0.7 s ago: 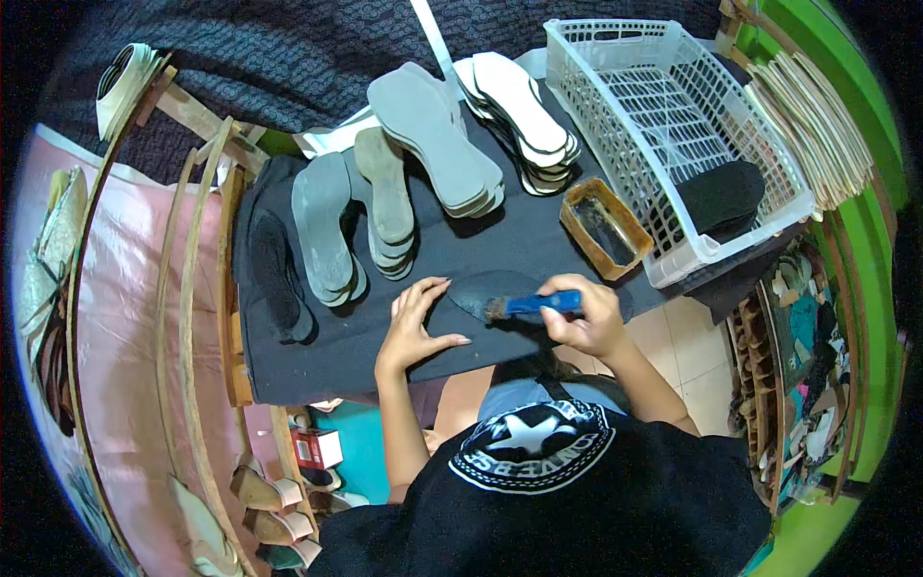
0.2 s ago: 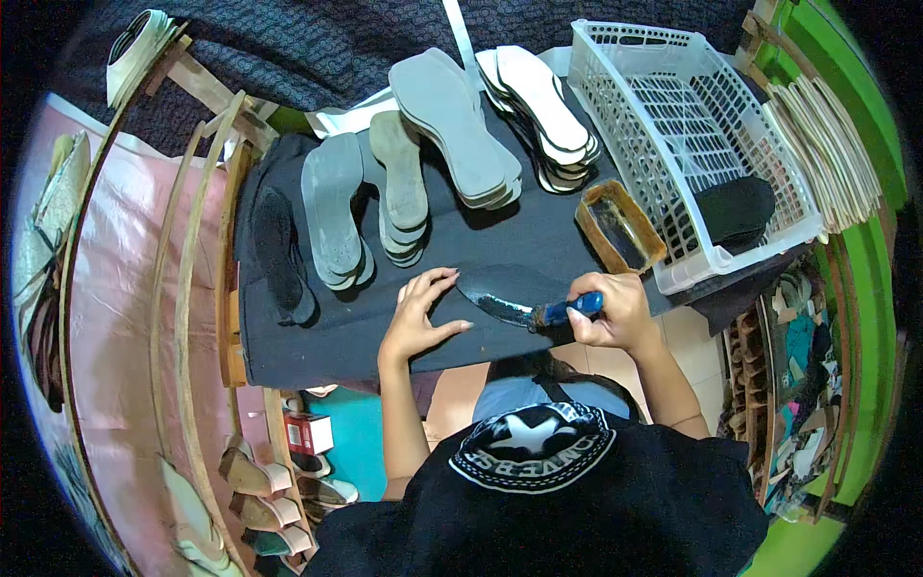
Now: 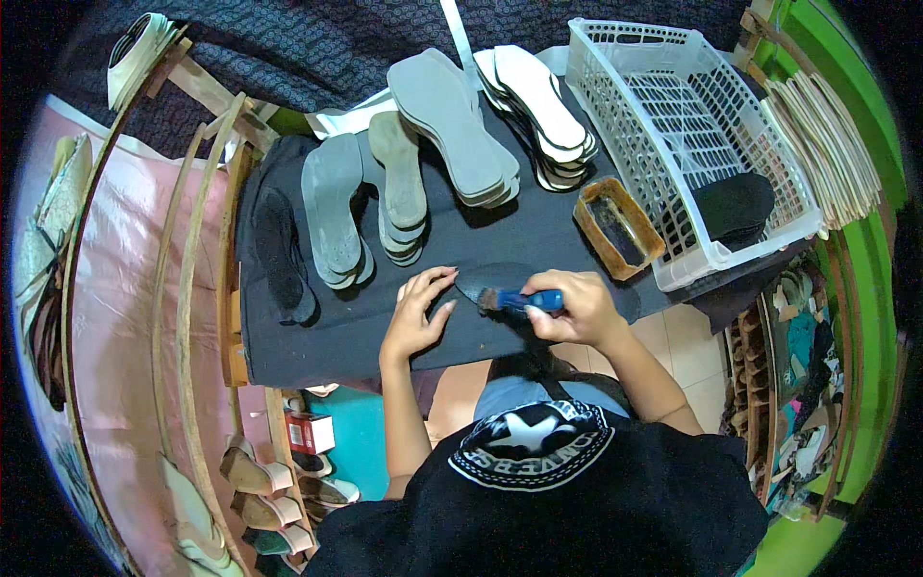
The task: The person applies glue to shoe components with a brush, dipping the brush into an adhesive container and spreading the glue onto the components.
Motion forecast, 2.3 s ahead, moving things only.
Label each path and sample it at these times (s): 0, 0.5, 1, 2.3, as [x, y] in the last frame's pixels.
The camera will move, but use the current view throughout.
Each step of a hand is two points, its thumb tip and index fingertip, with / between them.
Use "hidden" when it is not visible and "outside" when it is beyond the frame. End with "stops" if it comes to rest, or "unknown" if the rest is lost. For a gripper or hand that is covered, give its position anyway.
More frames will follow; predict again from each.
blue-handled glue brush: [519, 300] [576, 305] [611, 309] [620, 293]
left hand: [455, 311]/[455, 280] [447, 289]/[450, 280] [445, 276]/[446, 278] [448, 281]/[449, 289]
right hand: [532, 314]/[539, 294] [586, 309]/[592, 293] [622, 307]/[629, 296] [634, 270]/[640, 276]

